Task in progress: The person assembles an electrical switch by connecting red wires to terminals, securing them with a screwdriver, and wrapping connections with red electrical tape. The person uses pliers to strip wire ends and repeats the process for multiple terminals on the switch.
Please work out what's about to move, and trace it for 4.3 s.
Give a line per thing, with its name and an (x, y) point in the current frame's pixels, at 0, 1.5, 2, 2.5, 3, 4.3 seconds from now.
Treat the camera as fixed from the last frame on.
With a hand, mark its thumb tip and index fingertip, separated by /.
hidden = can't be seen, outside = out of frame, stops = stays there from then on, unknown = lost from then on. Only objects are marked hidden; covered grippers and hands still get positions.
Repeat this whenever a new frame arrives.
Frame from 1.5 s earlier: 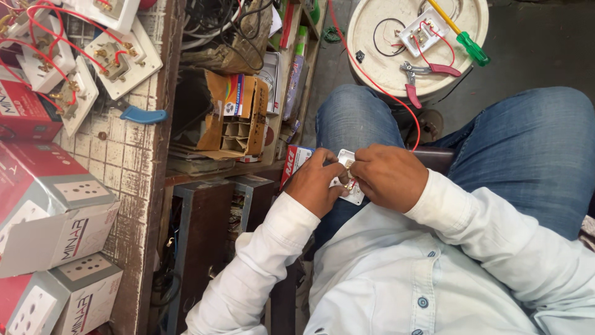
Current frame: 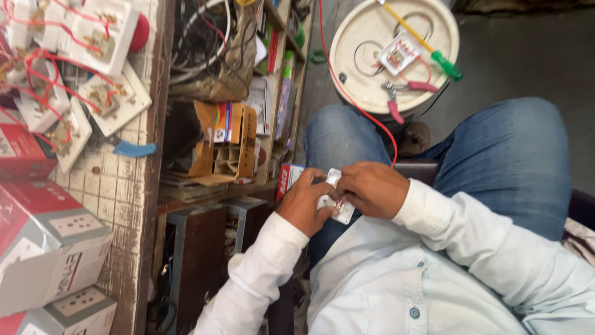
white switch plate: (337, 196) (336, 190) stops
small yellow screwdriver with green handle: hidden hidden (408, 197) (376, 201) stops
long red wire: (351, 100) (336, 117) (320, 109) stops
left hand: (335, 215)/(333, 201) (338, 205)/(339, 190) (335, 198)/(342, 189) (337, 202)/(342, 193) stops
right hand: (348, 200)/(342, 198) (399, 157)/(406, 152) (418, 210)/(391, 185) (395, 216)/(371, 196) (388, 223)/(375, 200) (391, 220)/(380, 203)

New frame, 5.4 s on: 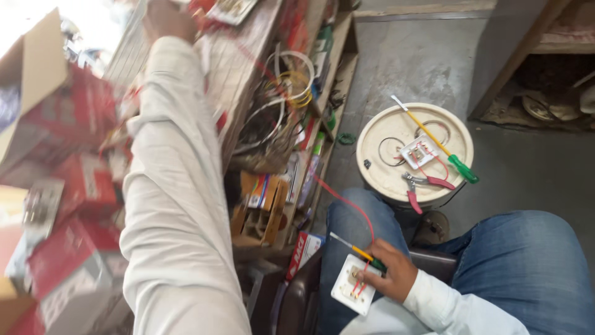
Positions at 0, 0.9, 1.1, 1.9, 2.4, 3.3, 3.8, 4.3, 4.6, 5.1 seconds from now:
small yellow screwdriver with green handle: (362, 253) (363, 254) (358, 251) (352, 248) (356, 248) (417, 222) (355, 265) (362, 268) (361, 268) (355, 268)
long red wire: (321, 182) (320, 172) (328, 180) (345, 191) (337, 195) (394, 253) (385, 251) (384, 257) (378, 250) (346, 200)
left hand: outside outside outside (453, 16)/outside (356, 279)/(344, 251) (364, 301)/(349, 275) (313, 251)/(336, 252) (292, 247)/(308, 241) (310, 278)/(316, 263) (333, 285)/(339, 275)
right hand: (359, 274)/(361, 256) (359, 278)/(363, 265) (353, 274)/(358, 260) (352, 271)/(355, 254) (357, 266)/(357, 257) (429, 225)/(428, 217) (368, 269)/(362, 258) (367, 276)/(362, 269) (366, 278)/(362, 270) (363, 278)/(363, 271)

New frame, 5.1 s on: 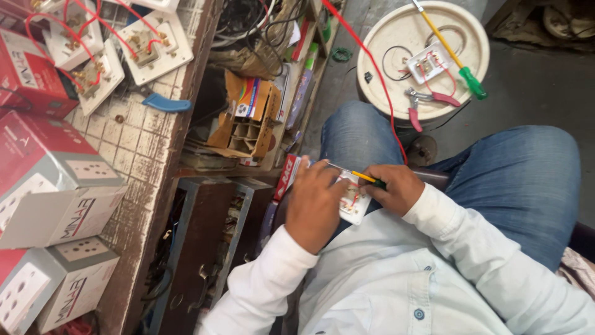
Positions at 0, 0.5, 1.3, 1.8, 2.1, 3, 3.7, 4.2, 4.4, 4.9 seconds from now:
small yellow screwdriver with green handle: (361, 176) (491, 96) (389, 89) stops
pink-handled wire stripper pliers: (421, 101) (421, 101) (429, 94) (377, 176) (389, 168) (375, 176) (408, 112) (421, 97) stops
long red wire: (377, 73) (382, 100) (331, 70) (343, 62) (282, 44) stops
short red wire piece: hidden hidden hidden hidden (293, 188) (295, 189) (322, 213) (364, 222) (383, 232) (378, 208)
left hand: (338, 191)/(345, 181) (354, 163)/(353, 160) (346, 155)/(344, 151) (353, 163)/(351, 155) (349, 161)/(352, 152) (370, 175)/(350, 168) (331, 159)/(341, 160) (368, 216)/(368, 196) (363, 222)/(366, 206) (392, 225)/(387, 205)
right hand: (364, 192)/(365, 185) (468, 106)/(465, 107) (409, 119)/(426, 88) (388, 201)/(366, 160) (393, 192)/(380, 161) (383, 198)/(372, 166) (401, 135)/(417, 104) (363, 213)/(350, 213) (370, 224)/(352, 234) (380, 211)/(402, 205)

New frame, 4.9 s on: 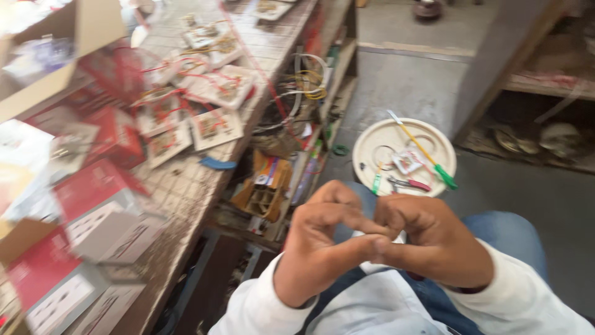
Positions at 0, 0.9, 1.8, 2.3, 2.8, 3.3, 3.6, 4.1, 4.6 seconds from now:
white switch plate: (372, 261) (372, 261) (353, 245) (362, 247) (360, 247) (357, 248) (357, 249) stops
short red wire piece: (372, 248) (365, 215) (360, 244) (410, 239) (407, 232) (403, 228) (403, 227) (400, 228) (397, 226)
left hand: (380, 249)/(376, 236) (358, 219)/(354, 202) (359, 266)/(345, 229) (361, 254)/(352, 245) (353, 261)/(354, 250) (354, 264)/(353, 252) (353, 264)/(353, 254) (352, 265)/(351, 255) (352, 266)/(349, 259)
right hand: (373, 248)/(389, 245) (371, 227)/(370, 222) (365, 252)/(365, 244) (375, 253)/(371, 245) (369, 255)/(366, 248) (368, 256)/(361, 250) stops

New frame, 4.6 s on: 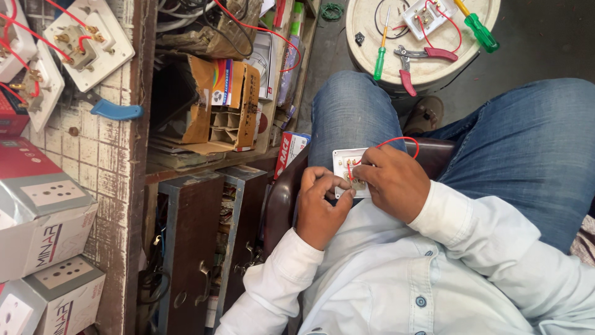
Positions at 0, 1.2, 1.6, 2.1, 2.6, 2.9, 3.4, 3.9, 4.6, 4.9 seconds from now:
short red wire piece: (410, 139) (411, 141) (407, 142) (408, 143) (407, 144) (407, 144) (407, 140) (402, 141) (398, 133) (399, 137)

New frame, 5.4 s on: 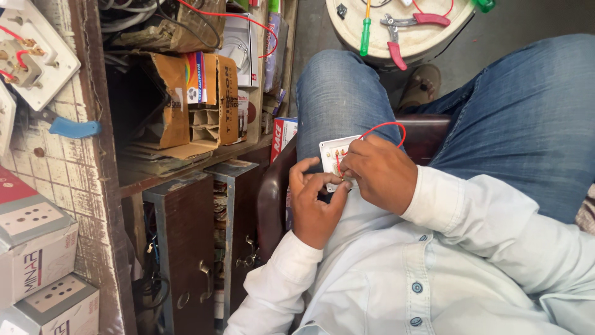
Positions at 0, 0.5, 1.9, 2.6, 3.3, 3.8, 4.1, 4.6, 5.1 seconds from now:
white switch plate: (341, 163) (343, 164) (331, 125) (331, 126) (333, 134) (351, 166) (350, 168) (346, 180) (335, 175)
small yellow screwdriver with green handle: (366, 22) (366, 22) (362, 166) (368, 170) (400, 134) (346, 166) (346, 153) (337, 160) (335, 153)
short red wire piece: (396, 124) (360, 138) (379, 106) (378, 105) (388, 126) (389, 221) (389, 218) (360, 230) (358, 225)
left hand: (345, 186)/(337, 179) (350, 186)/(339, 177) (340, 150)/(334, 143) (343, 150)/(338, 141) (341, 155)/(329, 133) (337, 167)/(343, 139) (345, 174)/(340, 153) (331, 163)/(327, 163) (323, 163)/(323, 154)
right hand: (355, 178)/(347, 173) (374, 155)/(369, 149) (412, 162)/(403, 153) (402, 175)/(406, 148) (427, 145)/(425, 140) (361, 165)/(352, 150) (353, 158)/(352, 149) (342, 167)/(342, 161) (339, 164)/(342, 158)

